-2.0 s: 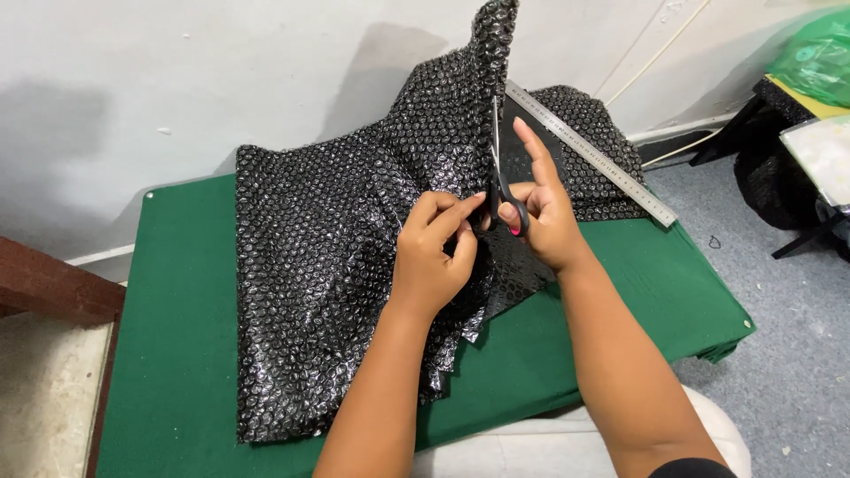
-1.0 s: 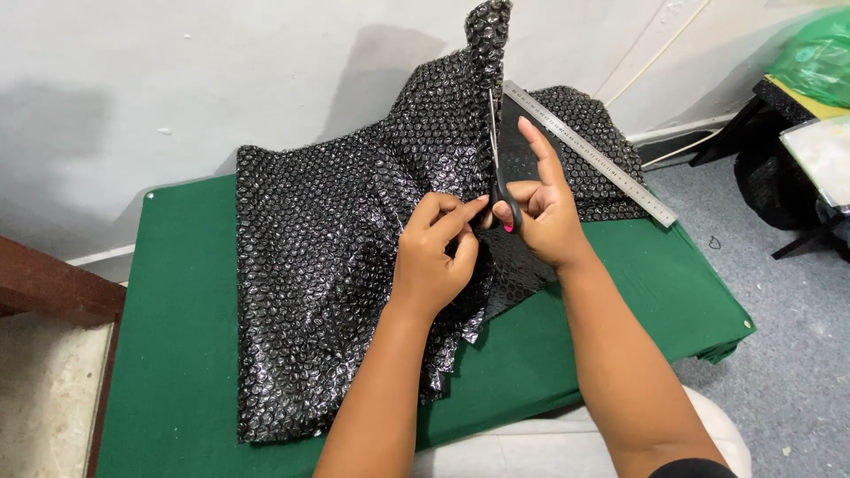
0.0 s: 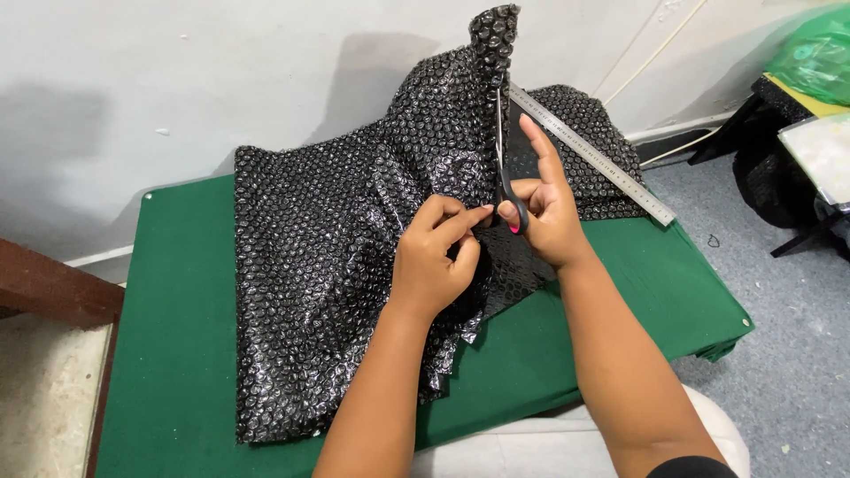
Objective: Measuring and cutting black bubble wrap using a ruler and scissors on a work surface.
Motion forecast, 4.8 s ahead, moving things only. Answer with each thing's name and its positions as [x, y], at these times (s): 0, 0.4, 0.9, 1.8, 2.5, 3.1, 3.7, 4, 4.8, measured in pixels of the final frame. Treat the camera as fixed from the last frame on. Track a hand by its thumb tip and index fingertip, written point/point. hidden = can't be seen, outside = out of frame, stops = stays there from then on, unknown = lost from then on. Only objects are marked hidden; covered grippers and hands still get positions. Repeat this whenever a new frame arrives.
black and pink scissors: [502, 182] [500, 179] [496, 178] [503, 178] [514, 168] [511, 166] [521, 160] [522, 158] [513, 132]
left hand: [463, 230]/[489, 211] [461, 229]/[488, 209] [480, 235]/[467, 187] [463, 230]/[485, 179] [460, 232]/[496, 190] [459, 234]/[494, 192] [462, 234]/[499, 200] [462, 234]/[499, 202] [452, 230]/[486, 198]
right hand: [500, 205]/[528, 122] [498, 205]/[532, 123] [488, 208]/[522, 120] [497, 201]/[521, 118] [519, 189]/[539, 119] [509, 190]/[543, 117] [525, 187]/[552, 121] [527, 185]/[554, 122] [513, 153]/[529, 85]

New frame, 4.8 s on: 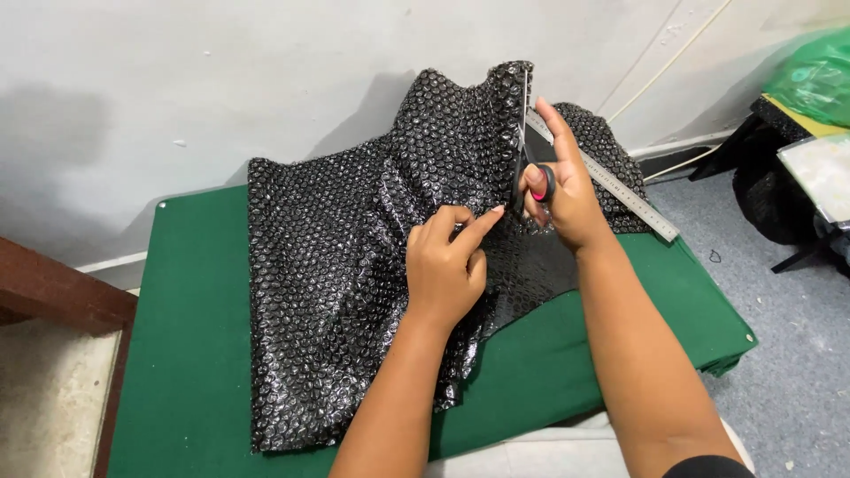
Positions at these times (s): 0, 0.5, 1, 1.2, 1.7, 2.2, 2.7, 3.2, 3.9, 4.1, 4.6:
black and pink scissors: [526, 150] [510, 139] [515, 140] [517, 140] [523, 136] [526, 136] [532, 152] [542, 233] [560, 269] stops
large black bubble wrap sheet: [376, 271] [373, 268] [375, 269] [376, 269] [377, 269] [378, 271] [308, 289] stops
black bubble wrap strip: hidden hidden hidden hidden hidden hidden [400, 174] [376, 197] [373, 187] [401, 183] [474, 223]
left hand: [466, 243]/[500, 213] [456, 240]/[487, 206] [458, 242]/[489, 208] [459, 242]/[490, 209] [460, 244]/[494, 212] [461, 245]/[494, 215] [366, 219]/[354, 181] [354, 207]/[343, 189] [345, 212]/[334, 198] [316, 200]/[342, 178] [381, 201]/[388, 197]
right hand: [526, 170]/[541, 106] [516, 161]/[531, 94] [516, 160]/[540, 97] [517, 160]/[543, 95] [517, 156]/[550, 94] [518, 153]/[550, 97] [525, 177]/[539, 144] [553, 253]/[553, 244] [419, 185]/[421, 167] [471, 146]/[476, 150] [551, 165]/[567, 172]

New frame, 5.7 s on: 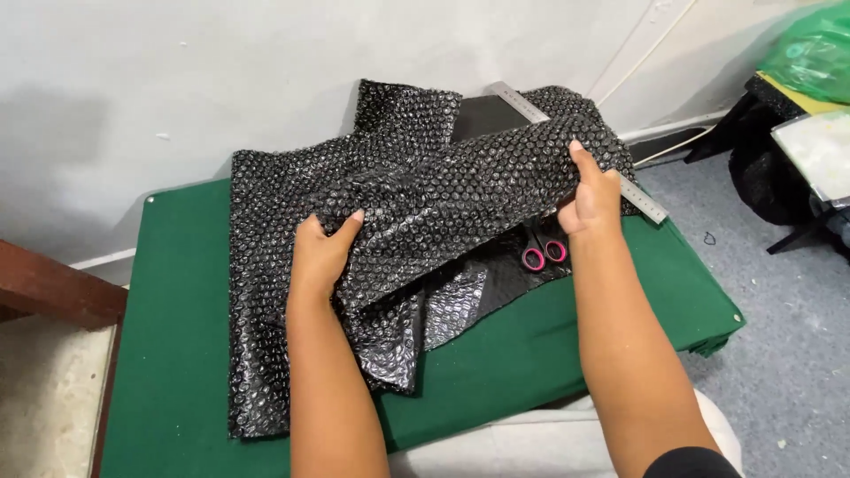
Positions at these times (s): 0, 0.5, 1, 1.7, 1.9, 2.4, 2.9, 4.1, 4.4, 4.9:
black and pink scissors: [538, 239] [538, 239] [538, 239] [538, 239] [538, 239] [538, 239] [538, 239] [538, 239] [515, 229] [511, 272]
large black bubble wrap sheet: [286, 272] [286, 272] [286, 272] [286, 272] [273, 286] [243, 320] [262, 265] [289, 269] [285, 271] [271, 284]
black bubble wrap strip: [452, 206] [436, 217] [435, 223] [431, 221] [422, 225] [397, 234] [386, 237] [383, 206] [344, 196] [330, 168]
left hand: [362, 218]/[353, 219] [342, 200]/[295, 156] [440, 249]/[397, 200] [347, 215]/[333, 197] [324, 223]/[294, 207] [300, 240]/[268, 226] [394, 226]/[366, 189] [433, 247]/[431, 225] [352, 232]/[337, 220] [337, 239]/[309, 203]
right hand: [575, 153]/[586, 164] [569, 148]/[577, 113] [477, 212]/[484, 171] [545, 171]/[548, 157] [539, 178]/[549, 164] [515, 191]/[528, 167] [514, 186]/[518, 163] [463, 231]/[475, 235] [511, 209]/[526, 217] [455, 211]/[456, 157]

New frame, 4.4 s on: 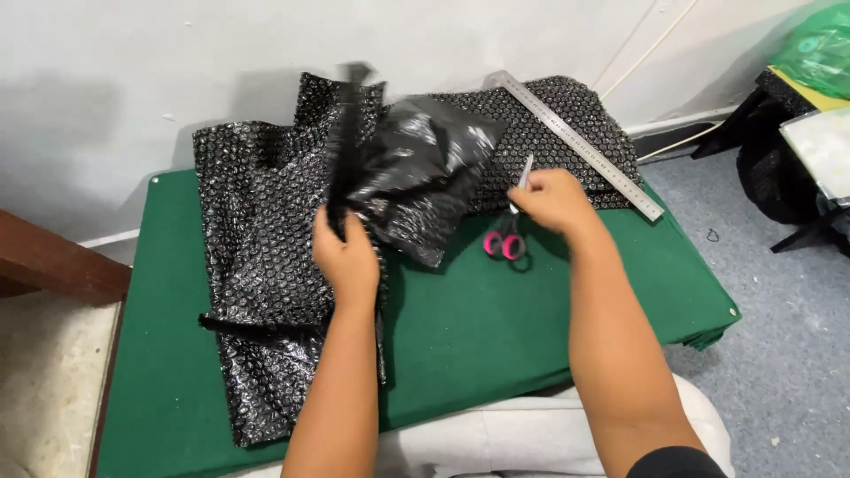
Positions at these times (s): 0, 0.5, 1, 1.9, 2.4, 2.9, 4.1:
black and pink scissors: [513, 216] [503, 260] stops
large black bubble wrap sheet: [286, 252] [271, 263] [264, 267] [271, 255] [274, 256] [237, 263] [237, 263]
black bubble wrap strip: [345, 179] [331, 150] [409, 123] [439, 164] [511, 167] [499, 173] [393, 184]
left hand: [352, 215]/[337, 203] [337, 221]/[310, 184] [385, 209]/[415, 149] [355, 188]/[328, 167] [371, 230]/[373, 192] [461, 219]/[449, 222] [285, 185]/[265, 168]
right hand: [511, 197]/[526, 206] [453, 195]/[455, 141] [388, 283]/[386, 266] [491, 196]/[490, 162] [618, 144]/[618, 125] [583, 139]/[578, 120] [515, 185]/[511, 154]

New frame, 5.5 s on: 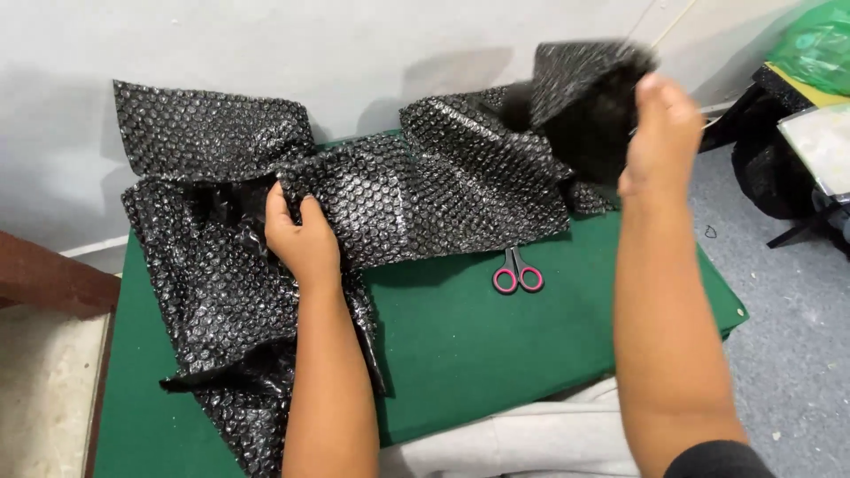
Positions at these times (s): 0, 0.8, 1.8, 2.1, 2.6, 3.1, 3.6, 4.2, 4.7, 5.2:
black bubble wrap strip: [445, 197] [388, 203] [447, 211] [427, 198] [444, 212] [408, 189] [431, 185] [441, 189] [388, 207] [408, 192]
left hand: [303, 201]/[298, 174] [331, 199]/[297, 180] [343, 194]/[325, 167] [314, 198]/[298, 177] [314, 204]/[295, 191] [272, 200]/[257, 196] [268, 206]/[253, 203] [268, 201]/[254, 198] [316, 202]/[284, 188] [327, 194]/[311, 194]
right hand: [647, 82]/[659, 116] [468, 178]/[445, 160] [555, 154]/[589, 155] [552, 153]/[563, 141] [557, 161]/[583, 165] [572, 181]/[562, 134] [624, 128]/[619, 128] [658, 74]/[650, 76] [440, 142]/[438, 129] [516, 151]/[477, 145]

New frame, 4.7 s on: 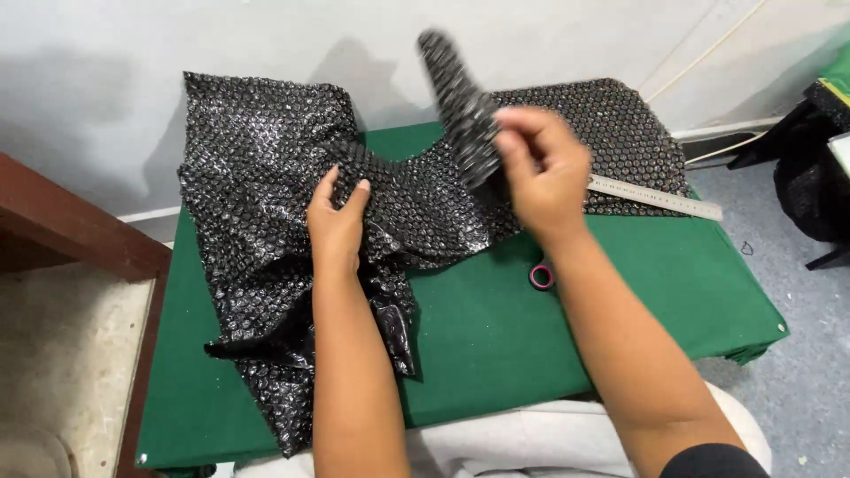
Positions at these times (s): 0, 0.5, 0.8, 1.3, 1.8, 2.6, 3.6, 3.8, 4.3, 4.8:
steel ruler: [622, 190] [622, 190] [622, 190] [622, 190] [622, 190] [622, 190] [663, 197] [621, 239] [584, 250] [584, 250]
black bubble wrap strip: [438, 193] [454, 181] [454, 181] [487, 184] [454, 189] [442, 159] [449, 152] [447, 154] [434, 152] [424, 163]
left hand: [366, 183]/[335, 168] [374, 177]/[357, 178] [377, 182]/[354, 180] [396, 190]/[373, 177] [382, 188]/[357, 184] [364, 191]/[352, 176] [365, 182]/[331, 188] [362, 188]/[354, 181] [360, 185]/[335, 183] [358, 178]/[346, 172]
right hand: [502, 130]/[500, 118] [567, 147]/[529, 139] [550, 167]/[546, 129] [602, 136]/[595, 137] [481, 197]/[456, 196] [553, 158]/[542, 143] [661, 206]/[663, 214] [621, 252]/[616, 236] [444, 257]/[457, 144] [499, 188]/[478, 162]

